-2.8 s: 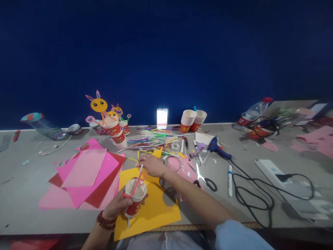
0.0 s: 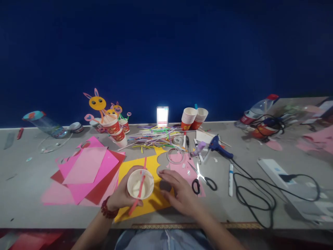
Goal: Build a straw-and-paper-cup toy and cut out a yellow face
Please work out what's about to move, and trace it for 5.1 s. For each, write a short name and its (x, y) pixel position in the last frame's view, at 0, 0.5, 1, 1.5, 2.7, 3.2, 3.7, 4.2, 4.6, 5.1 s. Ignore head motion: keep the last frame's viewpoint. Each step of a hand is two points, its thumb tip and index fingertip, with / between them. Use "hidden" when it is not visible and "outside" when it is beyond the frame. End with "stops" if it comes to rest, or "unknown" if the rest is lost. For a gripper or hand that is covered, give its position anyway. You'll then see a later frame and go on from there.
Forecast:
red paper cup with straws poked through it: (140, 186) (144, 187) (150, 195) (155, 195) (156, 192) (158, 189) (160, 190) (161, 187) (159, 188) (127, 168)
left hand: (140, 205)/(142, 170) (139, 204)/(155, 179) (131, 182)/(163, 192) (137, 181)/(166, 193) (143, 196)/(163, 182) (149, 185)/(164, 180) (153, 188)/(163, 174) (155, 189)/(161, 170) (153, 193)/(161, 173) (129, 162)/(129, 160)
right hand: (163, 191)/(159, 176) (168, 190)/(164, 174) (167, 188)/(163, 178) (169, 192)/(166, 184) (171, 187)/(168, 177) (170, 165)/(166, 160) (162, 163)/(169, 168) (163, 162)/(172, 168) (172, 156)/(166, 150) (169, 184)/(168, 187)

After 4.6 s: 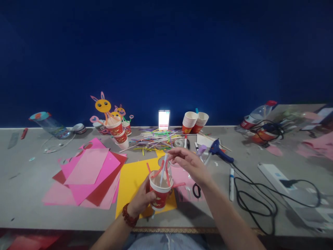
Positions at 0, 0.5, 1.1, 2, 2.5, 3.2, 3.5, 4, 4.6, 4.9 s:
red paper cup with straws poked through it: (160, 190) (129, 169) (123, 170) stops
small roll of clear tape: (178, 143) (178, 143) (178, 143) (178, 143) (177, 145) (162, 201) (162, 205) (166, 205) stops
left hand: (155, 195)/(163, 175) (131, 164)/(131, 162) (120, 168)/(111, 161) (161, 204)/(163, 186) (160, 203)/(162, 187) (152, 201)/(157, 184) (165, 217)/(165, 196) (165, 214)/(167, 194) stops
right hand: (174, 158)/(168, 153) (170, 187)/(169, 189) (201, 181)/(198, 178) (184, 175)/(181, 173) (174, 145)/(176, 141) (171, 210)/(164, 207) (173, 213)/(166, 194) (172, 212)/(168, 199) (174, 192)/(173, 192) (180, 187)/(176, 189)

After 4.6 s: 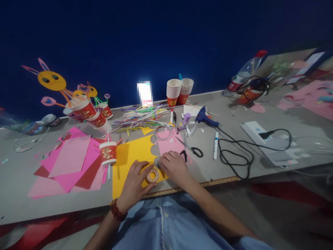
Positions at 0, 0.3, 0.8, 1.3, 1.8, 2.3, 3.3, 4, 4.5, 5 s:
pen with black grip: (175, 119) (175, 119) (175, 119) (175, 119) (175, 119) (175, 119) (175, 119) (177, 130) (179, 160) (259, 161)
left hand: (155, 182)/(154, 166) (155, 182)/(155, 166) (155, 182)/(155, 165) (156, 182)/(154, 165) (157, 185)/(154, 164) (144, 178)/(150, 169) (145, 186)/(153, 175) (136, 156)/(140, 143) (155, 172)/(152, 172) (135, 145)/(133, 148)
right hand: (161, 163)/(160, 163) (167, 158)/(164, 159) (171, 158)/(164, 155) (171, 157)/(165, 154) (171, 157)/(165, 154) (180, 151)/(175, 148) (179, 133)/(178, 131) (175, 137)/(172, 135) (159, 167)/(153, 174) (194, 164)/(182, 161)

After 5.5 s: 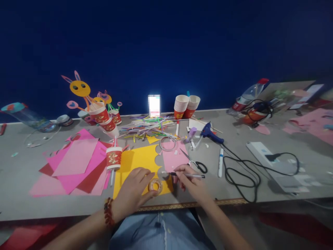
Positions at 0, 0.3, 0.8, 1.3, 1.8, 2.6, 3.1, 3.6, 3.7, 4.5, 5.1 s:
pen with black grip: (183, 175) (175, 171) (164, 165) (173, 172) (179, 203) (172, 211) (181, 192) (171, 202) (170, 202) (162, 216) (159, 223)
left hand: (156, 190)/(155, 176) (158, 192)/(157, 180) (158, 192)/(156, 181) (158, 191)/(156, 181) (157, 191)/(157, 181) (157, 190)/(157, 182) (157, 190)/(157, 183) (156, 190)/(157, 181) (153, 186)/(157, 181) (155, 183)/(161, 182) (154, 183)/(161, 182)
right hand: (177, 172)/(175, 173) (167, 169)/(168, 173) (156, 167)/(159, 172) (165, 172)/(166, 179) (171, 196)/(168, 199) (163, 205)/(158, 205) (172, 189)/(171, 194) (165, 193)/(158, 185) (166, 193)/(159, 186) (157, 207)/(153, 213) (155, 209)/(156, 220)

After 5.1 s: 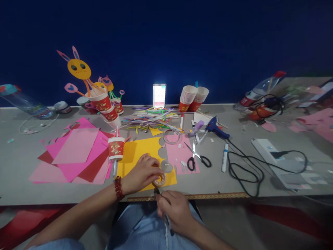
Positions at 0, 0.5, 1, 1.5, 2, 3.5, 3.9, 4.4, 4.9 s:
pen with black grip: (164, 214) (175, 196) (175, 192) (181, 182) (143, 165) (150, 159) (160, 157) (176, 162) (186, 178)
left hand: (158, 175)/(165, 174) (158, 175)/(165, 173) (157, 183)/(162, 180) (152, 197)/(157, 179) (147, 199)/(158, 182) (154, 210)/(157, 181) (153, 209)/(157, 182) (153, 209)/(157, 182) (153, 185)/(157, 181)
right hand: (159, 200)/(160, 210) (170, 187)/(162, 177) (170, 185)/(164, 178) (171, 177)/(163, 170) (143, 173)/(147, 174) (151, 166)/(154, 167) (159, 164)/(159, 166) (169, 167)/(170, 169) (180, 175)/(171, 166)

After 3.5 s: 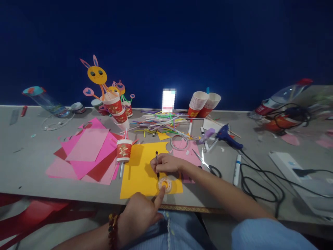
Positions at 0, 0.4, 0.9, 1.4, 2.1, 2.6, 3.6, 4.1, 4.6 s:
red paper cup with straws poked through it: (124, 150) (124, 150) (124, 150) (124, 150) (124, 150) (124, 150) (124, 149) (136, 132) (135, 133)
yellow paper sheet: (144, 171) (144, 171) (144, 171) (144, 171) (144, 171) (144, 171) (144, 171) (146, 175) (147, 177)
small roll of clear tape: (165, 185) (164, 184) (164, 184) (164, 185) (163, 152) (162, 132) stops
pen with black grip: (157, 165) (167, 163) (183, 170) (194, 189) (189, 195) (198, 184) (192, 162) stops
left hand: (157, 218)/(162, 188) (157, 217)/(162, 188) (157, 216)/(162, 189) (157, 192)/(162, 188) (160, 140)/(157, 141) unknown
right hand: (157, 172)/(160, 173) (165, 170)/(165, 172) (176, 174)/(176, 177) (187, 184)/(178, 174) (185, 189)/(175, 180) (194, 182)/(185, 171) (180, 191)/(175, 183) (175, 199)/(173, 187) (184, 200)/(176, 194)

